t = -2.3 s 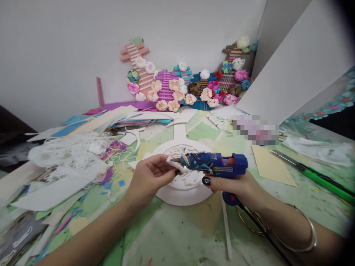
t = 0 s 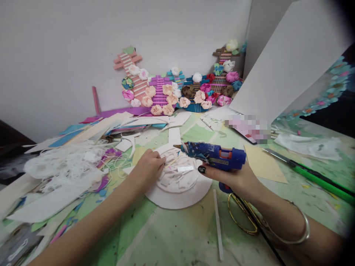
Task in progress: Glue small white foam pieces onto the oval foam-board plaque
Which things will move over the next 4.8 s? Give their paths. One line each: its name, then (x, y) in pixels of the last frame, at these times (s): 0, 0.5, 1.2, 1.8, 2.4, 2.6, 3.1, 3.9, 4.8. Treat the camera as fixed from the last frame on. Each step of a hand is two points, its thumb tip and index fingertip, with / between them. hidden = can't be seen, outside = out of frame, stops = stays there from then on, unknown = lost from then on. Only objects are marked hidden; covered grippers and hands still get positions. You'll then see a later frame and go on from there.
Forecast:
blue hot glue gun: (217, 157) (216, 158) (214, 155) (215, 155) (216, 153) (217, 154) (216, 153) (217, 150) (231, 136)
small flat white foam piece: (162, 156) hidden hidden hidden hidden hidden hidden (151, 167) (151, 167)
thin white foam strip: (218, 225) (218, 225) (218, 225) (218, 225) (218, 225) (218, 225) (218, 225) (218, 225) (201, 197)
left hand: (163, 162)/(165, 167) (164, 162)/(170, 163) (160, 162)/(170, 163) (162, 164)/(173, 164) (156, 163)/(170, 162) (162, 164)/(172, 165) (157, 163)/(168, 163) (189, 200)/(190, 192) (192, 207)/(192, 213)
right hand: (200, 169)/(197, 163) (199, 172)/(197, 166) (199, 167)/(197, 162) (199, 167)/(197, 163) (200, 165)/(197, 159) (200, 166)/(198, 160) (200, 164)/(197, 156) (202, 160)/(201, 152) (215, 145)/(220, 149)

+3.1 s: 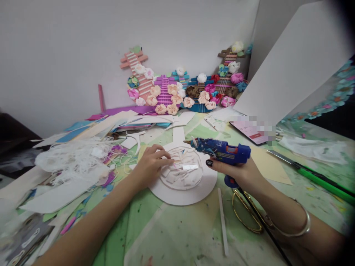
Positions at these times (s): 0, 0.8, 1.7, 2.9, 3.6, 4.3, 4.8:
blue hot glue gun: (224, 151) (225, 149) (240, 136) (225, 147) stops
gold-handled scissors: (244, 205) (244, 205) (244, 205) (244, 205) (245, 204) (245, 199) (254, 211)
thin white foam strip: (223, 222) (223, 222) (208, 194) (154, 157) (154, 157) (160, 161) (162, 162)
left hand: (163, 160)/(174, 161) (196, 197)/(197, 190) (198, 204)/(199, 210) (160, 155)/(159, 155) (161, 155)/(159, 156) (164, 160)/(164, 160) (166, 161)/(165, 163)
right hand: (208, 162)/(204, 154) (209, 159)/(207, 151) (222, 145)/(227, 148) (233, 158)/(227, 147) (251, 197)/(255, 191) (261, 211)/(243, 183) (245, 208)/(239, 194)

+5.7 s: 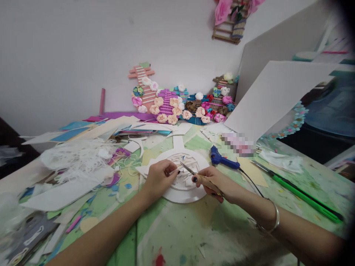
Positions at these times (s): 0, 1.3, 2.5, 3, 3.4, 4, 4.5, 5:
blue hot glue gun: (219, 157) (219, 157) (218, 147) (209, 165) (210, 167) (212, 163) (217, 157) (237, 143)
gold-handled scissors: (204, 181) (219, 200) stops
thin white foam strip: (177, 169) (158, 157) (169, 160) (175, 166) (175, 167) (173, 166) (172, 163) (188, 159)
left hand: (176, 171)/(176, 172) (162, 156)/(159, 158) (172, 163)/(171, 160) (178, 168)/(177, 165) (178, 169)/(178, 166) (177, 167)/(177, 164) (176, 165)/(176, 162) (188, 161)/(186, 166)
right hand: (190, 177)/(198, 187) (228, 191)/(218, 189) (210, 154)/(211, 160) (204, 174)/(205, 178) (204, 176)/(204, 179) (205, 173)/(209, 179) (210, 163)/(210, 166) (226, 147)/(228, 153)

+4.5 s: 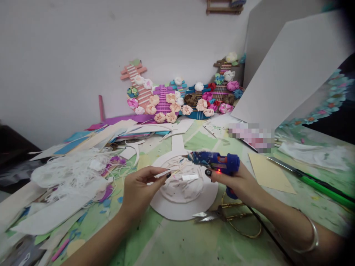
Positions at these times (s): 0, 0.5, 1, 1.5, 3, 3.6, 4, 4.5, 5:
blue hot glue gun: (217, 163) (242, 141) (256, 134) (258, 136) (258, 136) (258, 135) (259, 135) (259, 135) (297, 124)
thin white foam strip: (163, 174) (185, 165) hidden hidden (186, 169) (186, 168) hidden hidden hidden
left hand: (168, 175)/(168, 172) (185, 168)/(183, 172) unknown
right hand: (207, 172)/(209, 175) (230, 148)/(233, 156) (241, 141)/(242, 149) (242, 142)/(243, 150) (241, 142)/(242, 149) (242, 142)/(243, 150) (242, 142)/(244, 151) (242, 143)/(244, 152) (274, 126)/(271, 135)

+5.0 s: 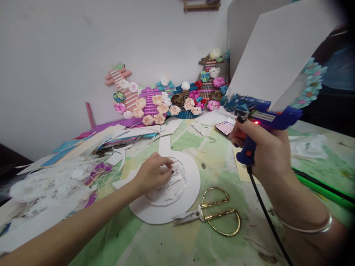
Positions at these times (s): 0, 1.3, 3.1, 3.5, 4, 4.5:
blue hot glue gun: (258, 118) (243, 124) hidden (189, 172) (190, 174) (190, 175)
short white foam strip: hidden hidden (150, 171) (152, 174) (153, 179) (152, 180)
left hand: (168, 171)/(173, 167) (170, 170)/(174, 168) (155, 174)/(156, 173) (156, 181)/(154, 181) (158, 185)/(157, 182) (157, 186)/(155, 182)
right hand: (236, 122)/(236, 131) (225, 129)/(226, 136) unknown

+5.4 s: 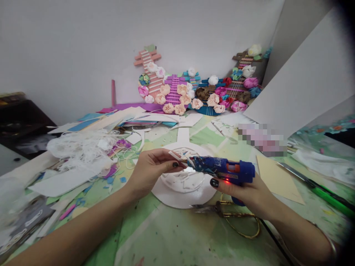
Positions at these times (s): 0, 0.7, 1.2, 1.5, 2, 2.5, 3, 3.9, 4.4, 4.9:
blue hot glue gun: (225, 170) (227, 166) (227, 164) (227, 164) (235, 158) (235, 157) (234, 158) stops
short white foam strip: (176, 157) (177, 155) (175, 153) (174, 152) (158, 160) (161, 162) (162, 164) hidden hidden hidden
left hand: (181, 163)/(180, 160) (172, 151)/(179, 157) (170, 149)/(176, 155) (169, 148)/(173, 154) (156, 163)/(161, 160) (160, 169)/(163, 166) (161, 172)/(164, 168) (165, 168)/(168, 164) (167, 166)/(163, 174) (165, 168)/(166, 162)
right hand: (212, 184)/(206, 179) (213, 177)/(204, 169) (214, 175)/(210, 170) (214, 174)/(220, 179) (219, 167)/(213, 158) (219, 166)/(214, 161) (217, 166)/(211, 158) (217, 166)/(211, 157) (217, 166)/(213, 163) (217, 165)/(214, 163)

